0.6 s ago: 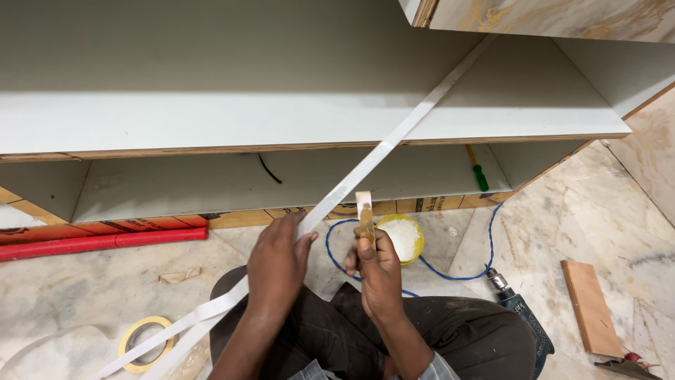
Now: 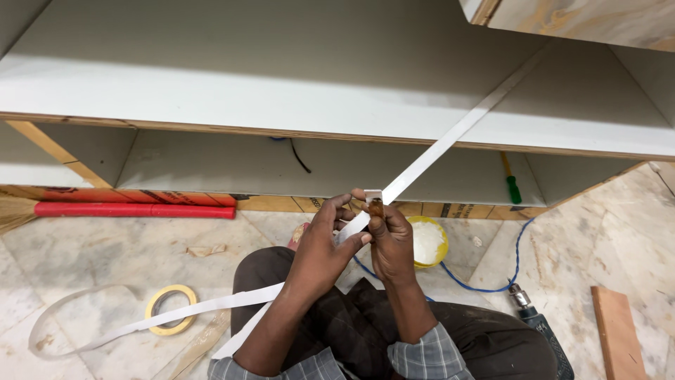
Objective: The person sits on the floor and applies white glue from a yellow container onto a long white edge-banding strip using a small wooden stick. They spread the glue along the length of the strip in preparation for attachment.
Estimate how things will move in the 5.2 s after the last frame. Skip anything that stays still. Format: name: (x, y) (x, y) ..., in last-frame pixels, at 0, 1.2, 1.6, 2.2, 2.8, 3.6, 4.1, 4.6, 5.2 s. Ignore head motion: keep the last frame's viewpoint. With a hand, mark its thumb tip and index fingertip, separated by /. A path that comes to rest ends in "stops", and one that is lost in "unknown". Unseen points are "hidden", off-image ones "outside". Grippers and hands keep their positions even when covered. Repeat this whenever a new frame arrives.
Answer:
long white edge-banding strip: (361, 220) (333, 206) (340, 203) (350, 194) (346, 201) stops
curled white edge-banding strip: (132, 328) (24, 377) outside stops
small wooden glue spreader stick: (374, 206) (356, 183) (359, 182) (370, 179) (370, 186) (368, 184) (368, 181) stops
left hand: (367, 238)/(346, 199) outside outside (268, 295)/(263, 259) (290, 234)/(292, 243) (286, 243)/(287, 248) (279, 226)/(280, 247) (277, 244)/(276, 244) (267, 227)/(266, 240)
right hand: (375, 219)/(366, 207) (357, 197)/(349, 186) (360, 196)/(351, 185) (368, 197)/(359, 186) (366, 202)/(359, 190) (365, 200)/(356, 189) stops

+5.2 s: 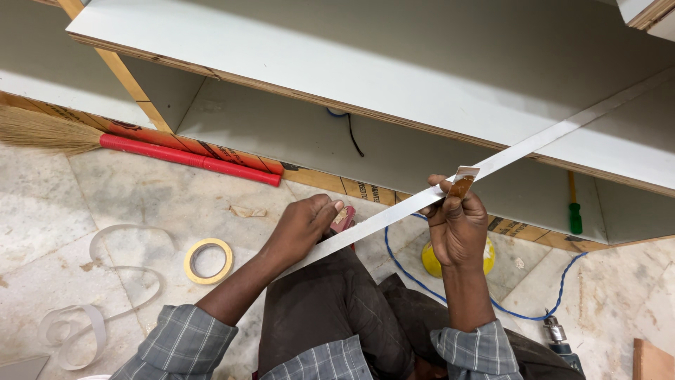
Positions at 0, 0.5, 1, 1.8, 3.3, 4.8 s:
left hand: (338, 208)/(332, 221) (344, 225)/(345, 226) (342, 219)/(338, 229) (356, 213)/(356, 221) (336, 230)/(333, 233) (343, 220)/(341, 227)

